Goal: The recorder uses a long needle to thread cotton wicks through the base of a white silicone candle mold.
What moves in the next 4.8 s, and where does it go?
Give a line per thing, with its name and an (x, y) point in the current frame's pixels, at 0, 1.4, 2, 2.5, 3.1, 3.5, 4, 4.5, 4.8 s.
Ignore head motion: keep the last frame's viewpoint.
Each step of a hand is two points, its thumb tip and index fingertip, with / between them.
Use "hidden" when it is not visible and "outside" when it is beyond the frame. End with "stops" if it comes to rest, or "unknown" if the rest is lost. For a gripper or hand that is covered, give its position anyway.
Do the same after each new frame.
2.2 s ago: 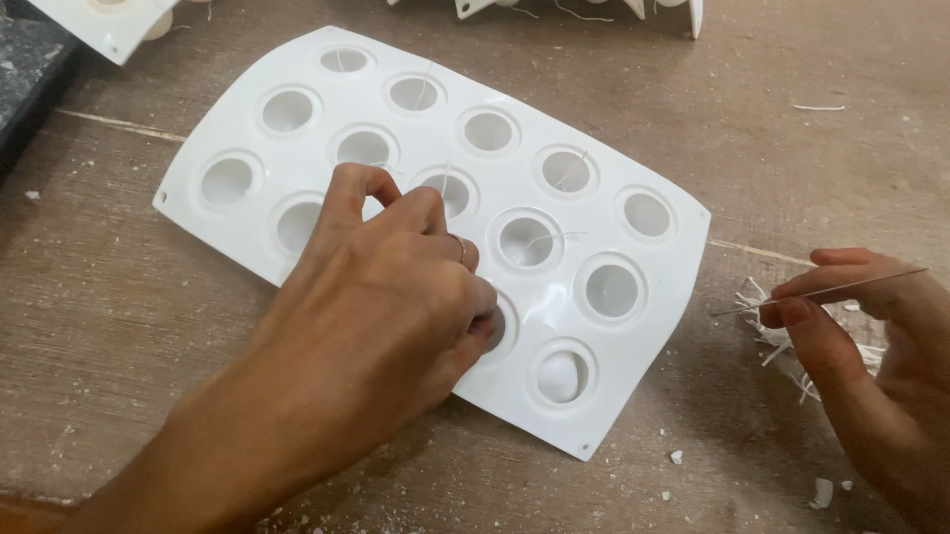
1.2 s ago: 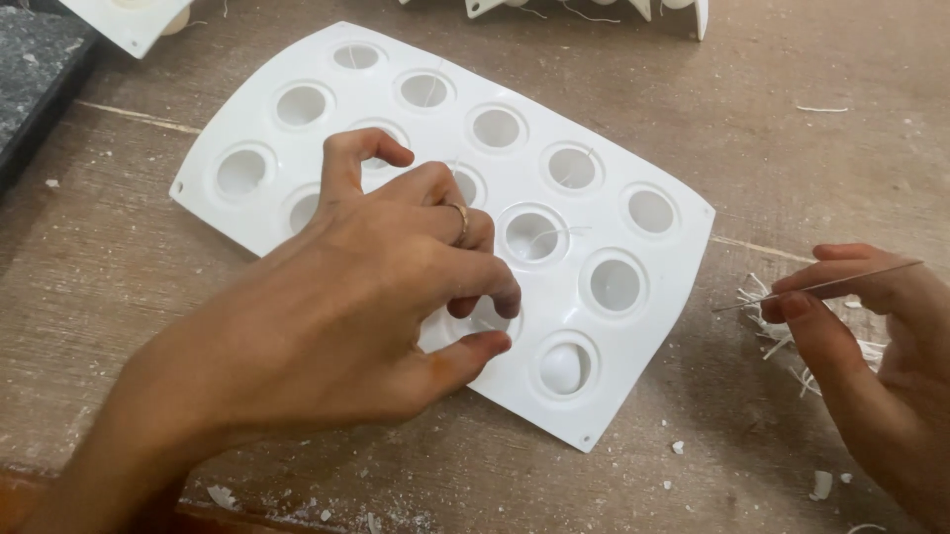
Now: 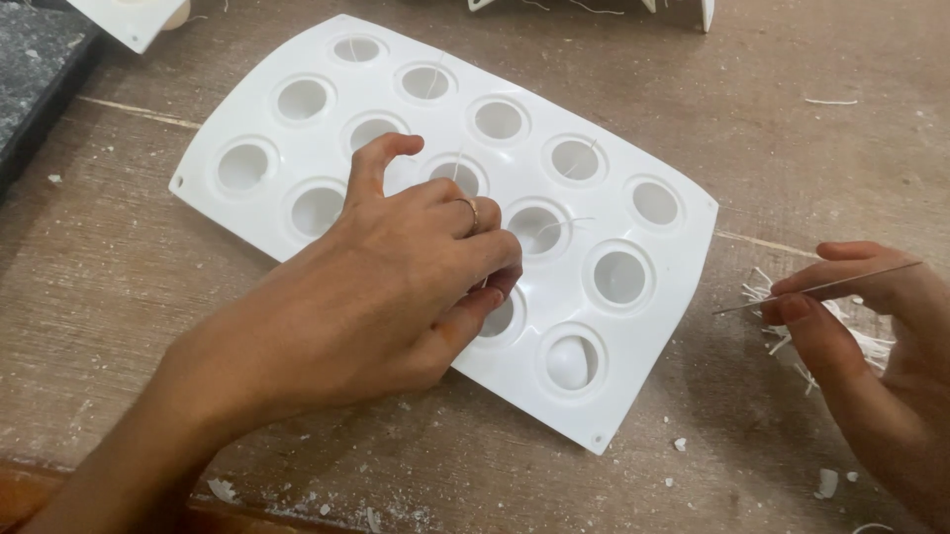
white silicone candle mold: (454, 187) (437, 157) (430, 152) (432, 156) (438, 142) stops
long metal needle: (818, 288) (878, 247) (868, 250) (865, 254) (771, 312) (683, 371) (617, 287) (624, 368) (624, 375)
bundle of white cotton wicks: (802, 329) (802, 329) (802, 329) (802, 329) (802, 329) (802, 329) (832, 311) (732, 318) (733, 315)
left hand: (497, 293)/(489, 294) (429, 285)/(512, 224) (524, 349)/(524, 330) (583, 423)/(546, 337) (751, 408)/(744, 423) (743, 362)/(751, 323) (660, 310)/(687, 292) (713, 448)/(673, 385) (686, 410)/(676, 385)
right hand: (792, 304)/(798, 280) (882, 229)/(850, 260) (867, 249)/(834, 264) (867, 249)/(830, 274) (769, 346)/(746, 339) (862, 295)/(849, 304) (803, 335)/(797, 291) (738, 344)/(741, 319) (734, 344)/(743, 318)

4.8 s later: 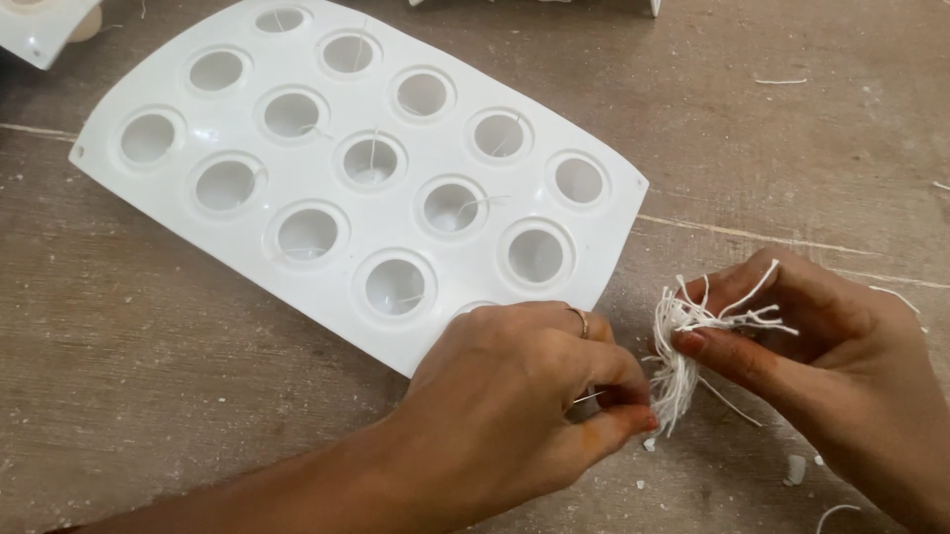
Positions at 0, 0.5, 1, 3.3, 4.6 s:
long metal needle: (585, 398) (552, 355) (504, 300) hidden hidden
bundle of white cotton wicks: (686, 335) (768, 268) (816, 231) (751, 417) (751, 417)
single white cotton wick: hidden (647, 345) (651, 291) hidden (684, 376)
left hand: (648, 431)/(638, 404) (619, 367)/(617, 351) (610, 328)/(605, 320) (625, 376)/(640, 358) (635, 376)/(635, 359)
right hand: (698, 348)/(706, 321) (780, 270)/(800, 255) (820, 226)/(840, 213) unknown

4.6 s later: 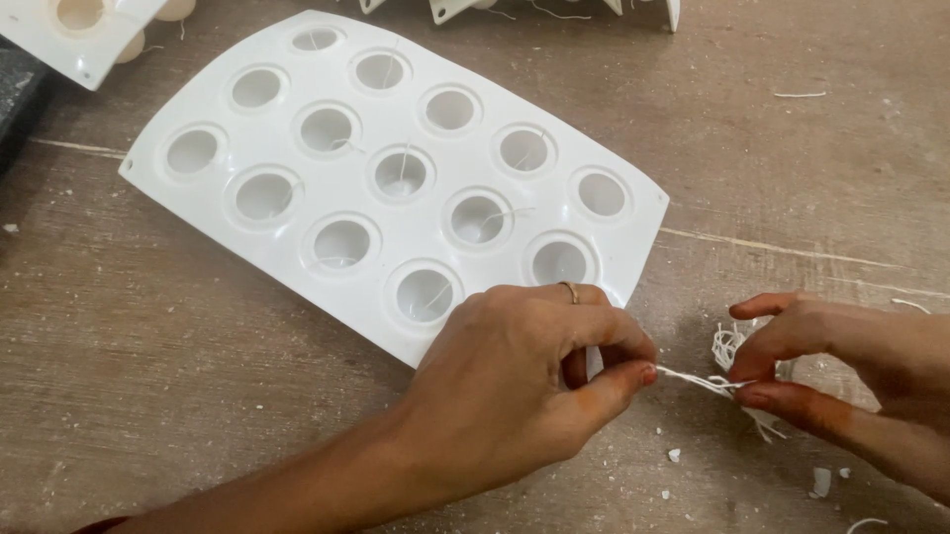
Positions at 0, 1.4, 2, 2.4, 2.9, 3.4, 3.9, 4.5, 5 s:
long metal needle: hidden (544, 427) (574, 424) (578, 425) (600, 405) (607, 417) (607, 408) stops
single white cotton wick: (692, 380) (671, 328) hidden hidden hidden (706, 358) stops
left hand: (645, 379)/(644, 362) (646, 345)/(649, 346) (651, 377)/(662, 367) (652, 383)/(661, 376) (646, 381)/(667, 317) (646, 401)/(650, 369) (659, 392)/(658, 369) stops
right hand: (749, 392)/(741, 370) (699, 344)/(687, 322) (780, 300)/(738, 331) (734, 327)/(712, 334) (725, 350)/(705, 343) (714, 371)/(700, 345) (738, 367)/(714, 350) (720, 351)/(693, 348) (724, 348)/(706, 340)

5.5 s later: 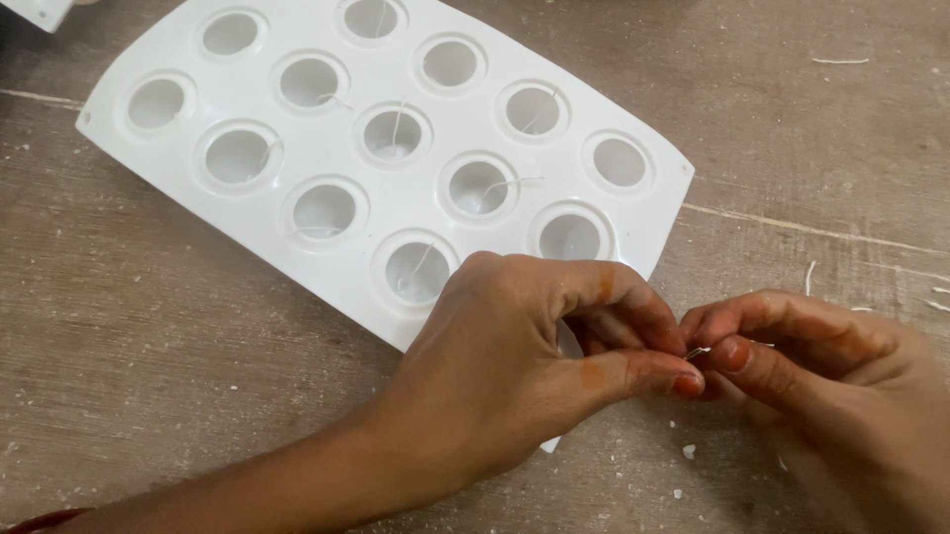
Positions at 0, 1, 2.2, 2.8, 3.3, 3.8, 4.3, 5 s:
long metal needle: (692, 355) (679, 348) hidden hidden hidden hidden (678, 358) (749, 300)
single white cotton wick: (707, 350) (699, 341) hidden (683, 357) (688, 356) (693, 354) (694, 341) (790, 313)
left hand: (682, 386)/(671, 350) (678, 374)/(665, 333) (666, 383)/(655, 351) (660, 383)/(647, 358) (665, 385)/(652, 359) (666, 382)/(651, 359) (672, 328)/(660, 300) (753, 434)/(722, 281)
right hand: (725, 346)/(704, 338) (716, 338)/(692, 334) (709, 375)/(685, 339) (724, 381)/(691, 314) (712, 376)/(690, 349) (725, 352)/(704, 329) (759, 337)/(740, 317) (816, 286)/(811, 276)

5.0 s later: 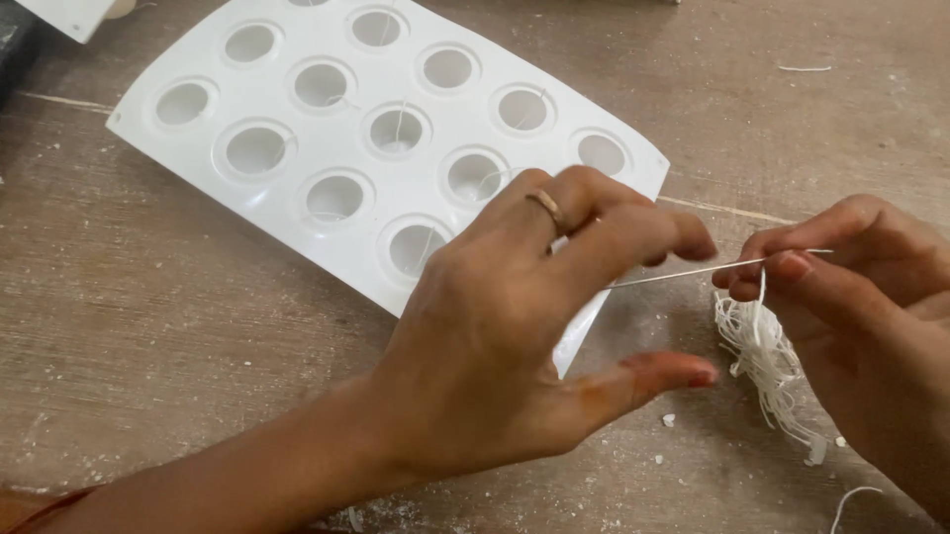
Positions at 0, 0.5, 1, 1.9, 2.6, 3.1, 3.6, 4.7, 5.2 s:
long metal needle: (712, 268) (736, 288) (732, 282) (627, 370) (627, 370) (627, 370) hidden (703, 279) (699, 284)
single white cotton wick: (762, 294) (704, 356) (731, 296) (629, 328) (701, 332) (736, 334) hidden (729, 278) (730, 284)
left hand: (714, 384)/(686, 250) (706, 356)/(710, 379) (704, 338)/(691, 314) (655, 306)/(664, 290) (688, 344)/(653, 313) (663, 324)/(645, 303) (642, 363)/(622, 379) (690, 305)/(685, 285) (688, 309)/(677, 286)
right hand: (784, 268)/(779, 259) (732, 301)/(714, 290) (770, 286)/(761, 284) (716, 337)/(691, 285) (712, 347)/(698, 329) (790, 296)/(773, 287) (827, 281)/(818, 264) (743, 282)/(722, 276) (743, 283)/(724, 280)

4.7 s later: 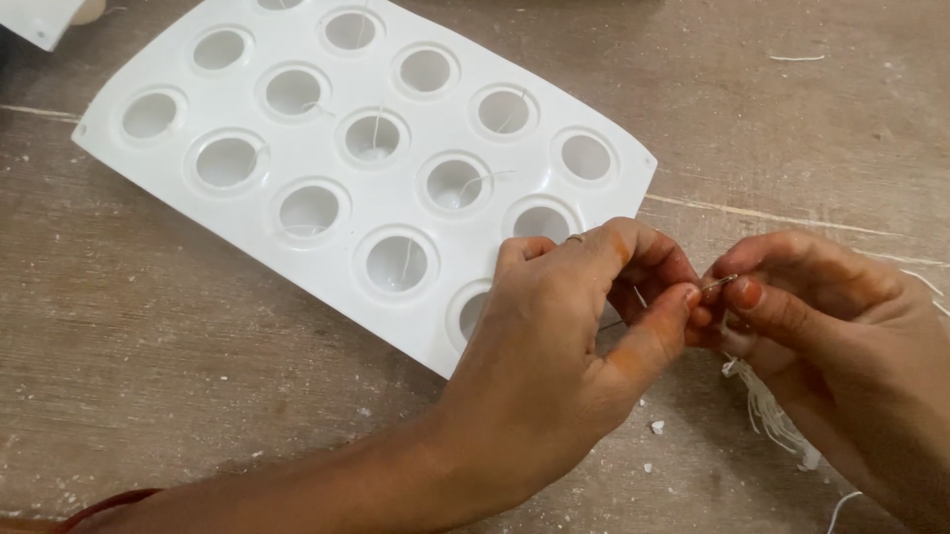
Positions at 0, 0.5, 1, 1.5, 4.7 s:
white silicone candle mold: (371, 145) (371, 145) (371, 145) (371, 145) (410, 164)
long metal needle: (704, 288) (699, 292) (697, 291) (698, 290) (723, 359)
single white cotton wick: (727, 279) (728, 286) (729, 286) (727, 287) (765, 386)
left hand: (690, 314)/(684, 291) (687, 317)/(676, 293) (689, 319)/(676, 293) (687, 315)/(674, 290) (587, 210)/(555, 295)
right hand: (741, 284)/(720, 277) (742, 284)/(722, 281) (744, 286)/(722, 281) (742, 285)/(721, 282) (798, 406)/(777, 415)

